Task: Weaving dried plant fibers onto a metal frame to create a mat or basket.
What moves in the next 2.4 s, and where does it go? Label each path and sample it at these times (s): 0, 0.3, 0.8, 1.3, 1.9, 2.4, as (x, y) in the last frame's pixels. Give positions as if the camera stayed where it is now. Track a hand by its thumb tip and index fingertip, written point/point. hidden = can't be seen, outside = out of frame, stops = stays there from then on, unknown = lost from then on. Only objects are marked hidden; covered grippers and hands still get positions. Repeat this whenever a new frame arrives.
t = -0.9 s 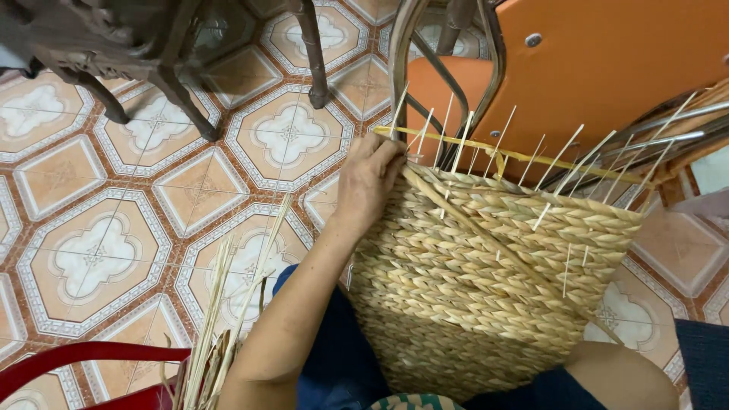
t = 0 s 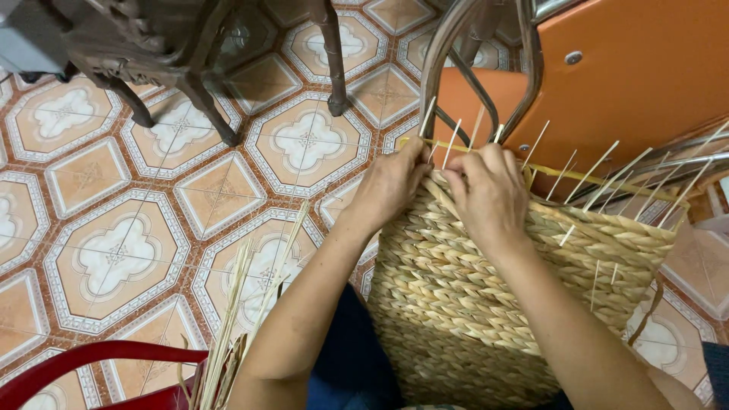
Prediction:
long dried fiber weaving strands: (453, 207) (472, 200) (535, 209) (503, 239) (478, 210) (585, 215)
left hand: (427, 165)/(419, 156) (429, 164)/(434, 153) (444, 165)/(443, 162) (453, 162)/(451, 159) (452, 162)/(448, 149) (464, 180)/(464, 170)
right hand: (442, 182)/(455, 174) (475, 207)/(480, 196) (463, 170)/(458, 166) (489, 192)/(498, 166) (463, 217)/(478, 201) (482, 194)/(478, 179)

